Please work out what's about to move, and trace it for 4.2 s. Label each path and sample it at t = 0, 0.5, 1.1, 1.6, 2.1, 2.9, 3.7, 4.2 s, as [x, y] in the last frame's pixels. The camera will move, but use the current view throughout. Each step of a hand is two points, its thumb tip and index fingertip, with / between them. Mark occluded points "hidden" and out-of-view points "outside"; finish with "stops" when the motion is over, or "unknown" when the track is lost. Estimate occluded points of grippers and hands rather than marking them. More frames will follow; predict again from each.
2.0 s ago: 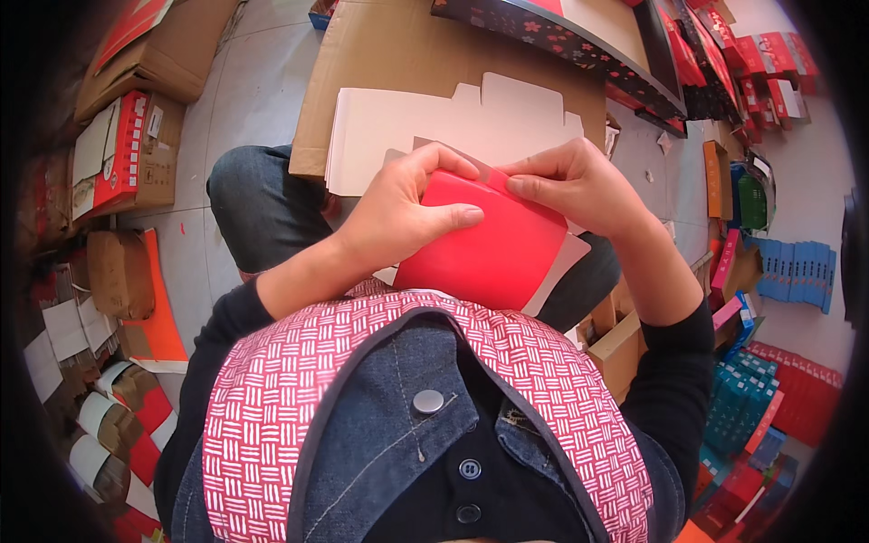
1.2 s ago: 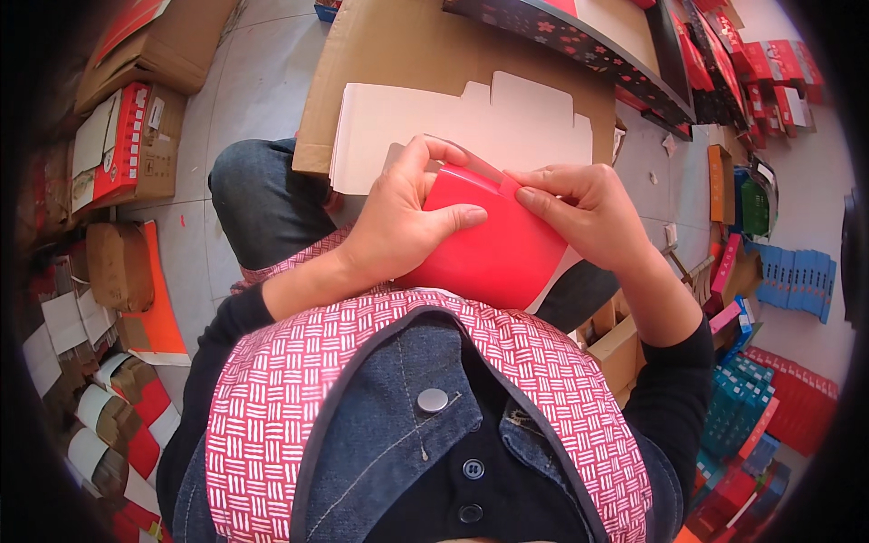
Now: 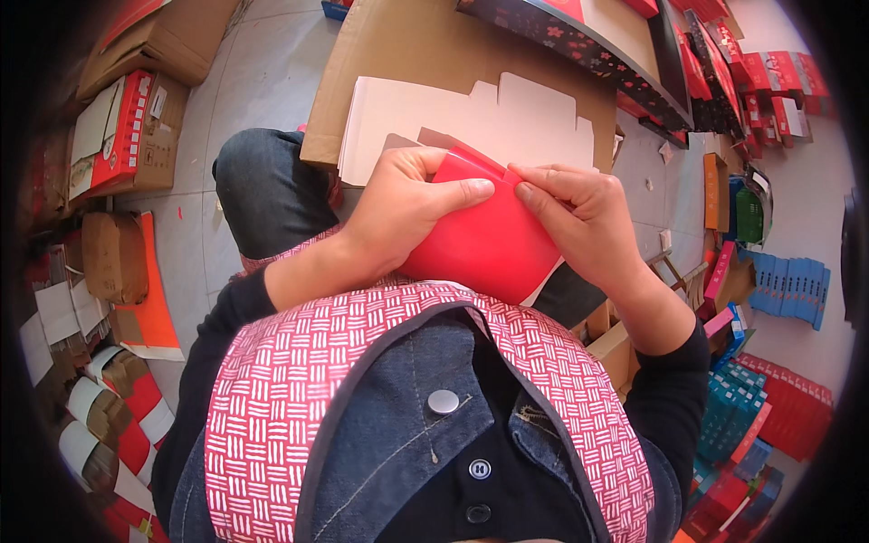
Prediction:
red cardboard gift box: [482, 233] [481, 229] [471, 237] [477, 144] [473, 174] [485, 211] [482, 208] [487, 199]
left hand: [491, 185]/[495, 180] [488, 181]/[493, 177] [483, 190]/[485, 187] [458, 127]/[400, 65] [435, 110]/[445, 93] [462, 143]/[477, 138] [469, 148]/[469, 118] [458, 132]/[463, 129]
right hand: [527, 191]/[517, 172] [531, 189]/[527, 172] [518, 215]/[516, 192] [510, 174]/[523, 127] [549, 149]/[533, 126] [526, 117]/[515, 123] [501, 148]/[488, 130] [553, 150]/[534, 141]

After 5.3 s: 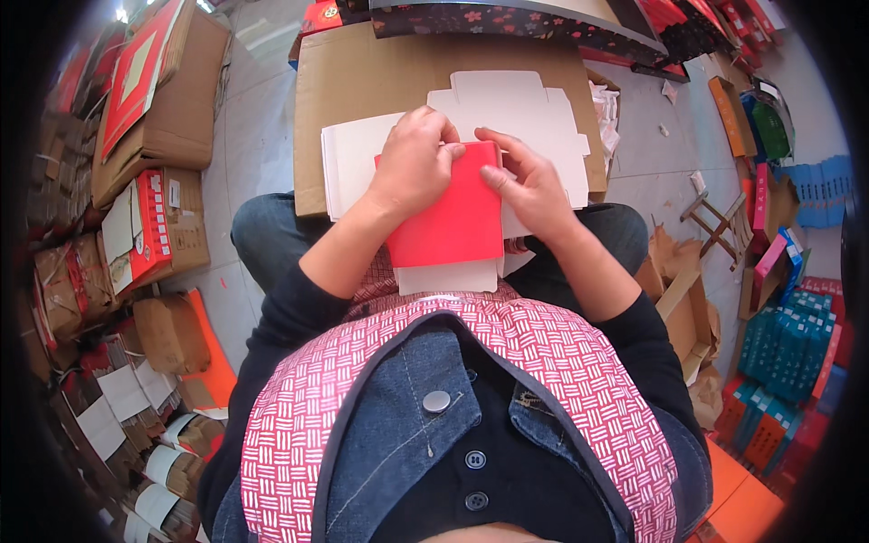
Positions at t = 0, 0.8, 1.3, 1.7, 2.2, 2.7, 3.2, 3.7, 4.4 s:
red cardboard gift box: [445, 210] [419, 136] [390, 145] [406, 141] [408, 111] [452, 110] [475, 142] [468, 163] [463, 192]
white wrapped snack packet: hidden hidden hidden [630, 185] [498, 125] hidden hidden hidden hidden
left hand: [454, 147]/[446, 142] [372, 99]/[373, 98] [358, 108]/[363, 109] [354, 107]/[359, 103] [348, 120]/[358, 107] [433, 170]/[405, 129] [416, 139]/[419, 94] [414, 111]/[427, 95] [418, 279]/[399, 168]
right hand: [488, 166]/[483, 134] [653, 141]/[650, 133] [591, 168]/[591, 171] [633, 189]/[637, 192] [520, 147]/[522, 127] [498, 138]/[545, 91] [530, 150]/[539, 104] [533, 113]/[516, 102] [542, 158]/[514, 156]

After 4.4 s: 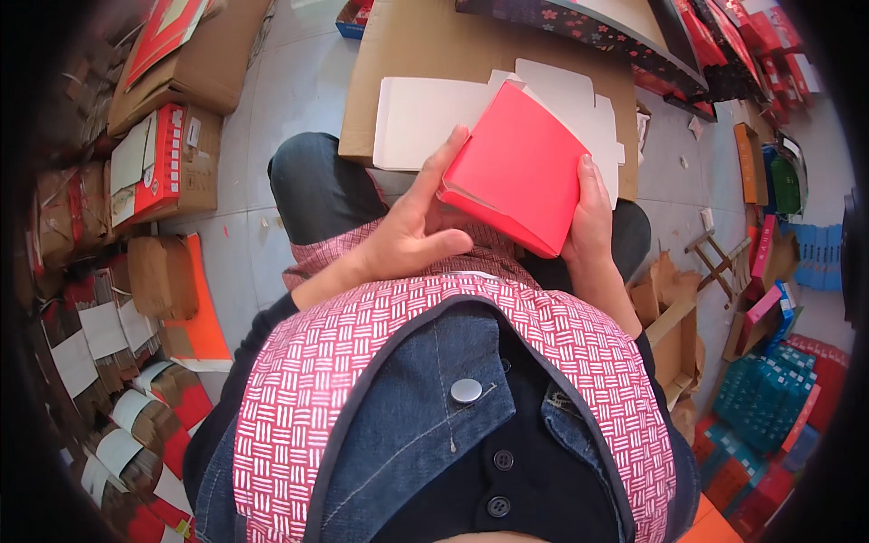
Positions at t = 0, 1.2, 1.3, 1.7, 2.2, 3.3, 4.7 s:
red cardboard gift box: [516, 170] [521, 173] [520, 173] [518, 174] [513, 175] [455, 203] [513, 187]
left hand: [472, 239]/[462, 132] [476, 234]/[497, 165] [468, 227]/[494, 162] [462, 222]/[479, 143] [455, 218]/[448, 133] [418, 178]/[408, 134] [457, 201]/[441, 211]

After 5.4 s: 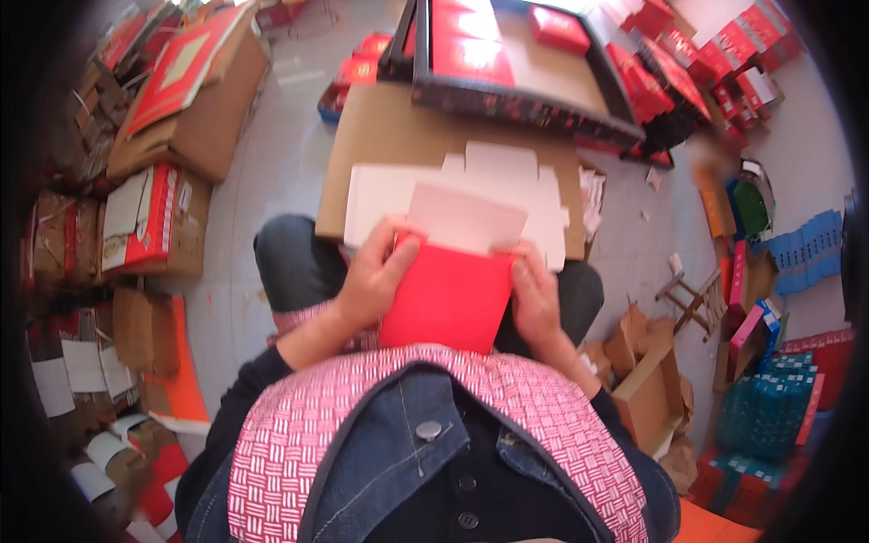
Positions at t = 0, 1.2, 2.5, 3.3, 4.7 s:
left hand: [415, 244]/[421, 237] [447, 282]/[436, 234] [455, 282]/[455, 247] [449, 273]/[434, 247] [450, 275]/[433, 247]
right hand: [513, 263]/[497, 255] [464, 242]/[447, 225] [470, 240]/[452, 233] [462, 242]/[448, 234] [499, 248]/[491, 240]

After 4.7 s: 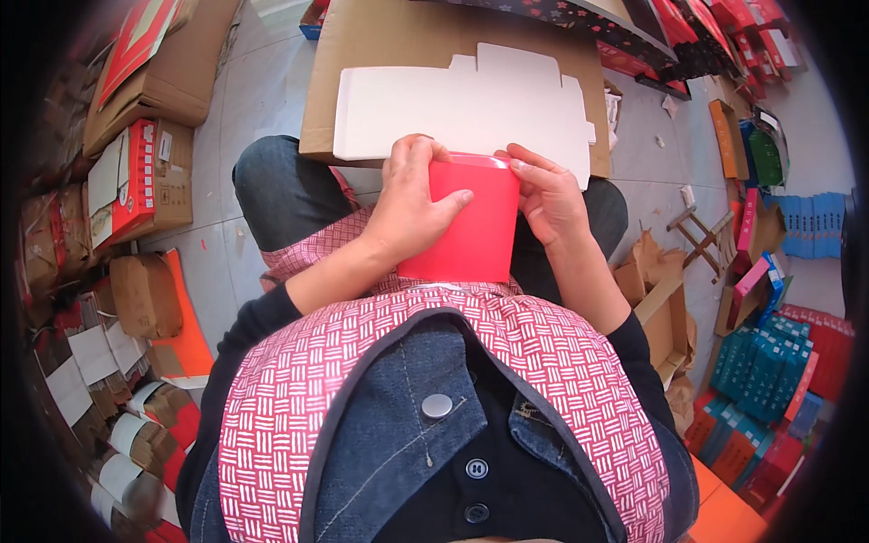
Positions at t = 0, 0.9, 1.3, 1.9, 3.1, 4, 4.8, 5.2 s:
red cardboard gift box: [462, 220] [457, 220] [459, 224] [459, 224] [457, 212] [454, 217] [449, 224] [462, 159]
left hand: [460, 192]/[440, 159] [499, 165]/[494, 165] [500, 164]/[495, 163] [500, 167]/[499, 167] [385, 135]/[427, 133] [387, 146]/[425, 147] [420, 176]/[424, 168] [395, 89]/[428, 102]
right hand: [517, 161]/[506, 151] [514, 162]/[500, 150] [520, 168]/[511, 148] [516, 181]/[515, 151] [528, 177]/[519, 150] [514, 187]/[503, 171] [504, 185]/[491, 166] [504, 150]/[505, 98]

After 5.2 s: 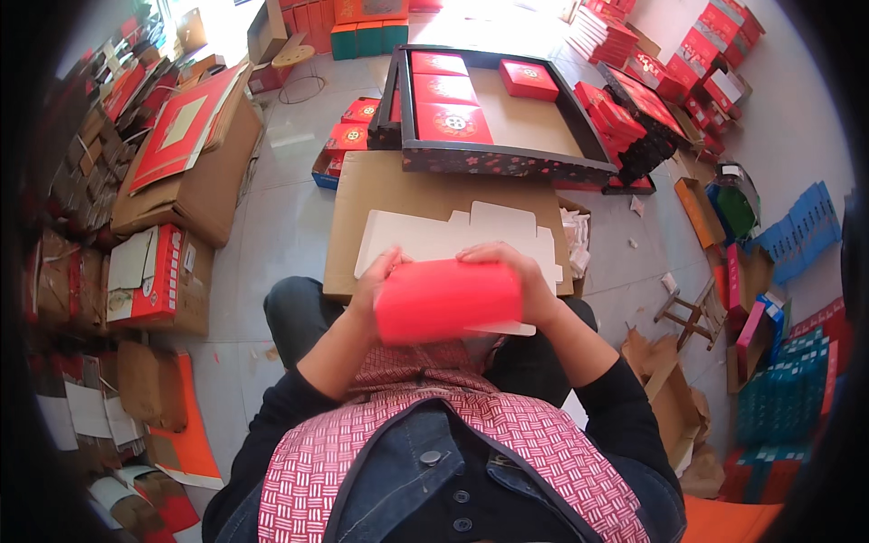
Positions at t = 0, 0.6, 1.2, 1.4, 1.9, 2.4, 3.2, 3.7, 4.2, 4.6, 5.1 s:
red cardboard gift box: [448, 299] [459, 241] [509, 215] [507, 175] [510, 107] [541, 111] stops
flat die-cut box blank: [468, 238] [468, 238] [468, 238] [468, 238] [468, 238] [468, 238] [466, 263] [453, 259] [436, 252] [440, 247] [441, 246]
left hand: [396, 248]/[420, 257] [437, 241]/[433, 239] [441, 165]/[473, 176] [495, 167]/[472, 151] [496, 84]/[493, 90] [540, 145]/[544, 139] [371, 265]/[356, 243] [382, 258]/[361, 236] [385, 261]/[368, 242] [388, 272]/[381, 254] [368, 263]/[360, 250]
right hand: [476, 289]/[472, 250] [528, 223]/[516, 216] [552, 207]/[537, 197] [549, 189]/[537, 186] [617, 224]/[616, 215] [692, 269]/[695, 244] unknown

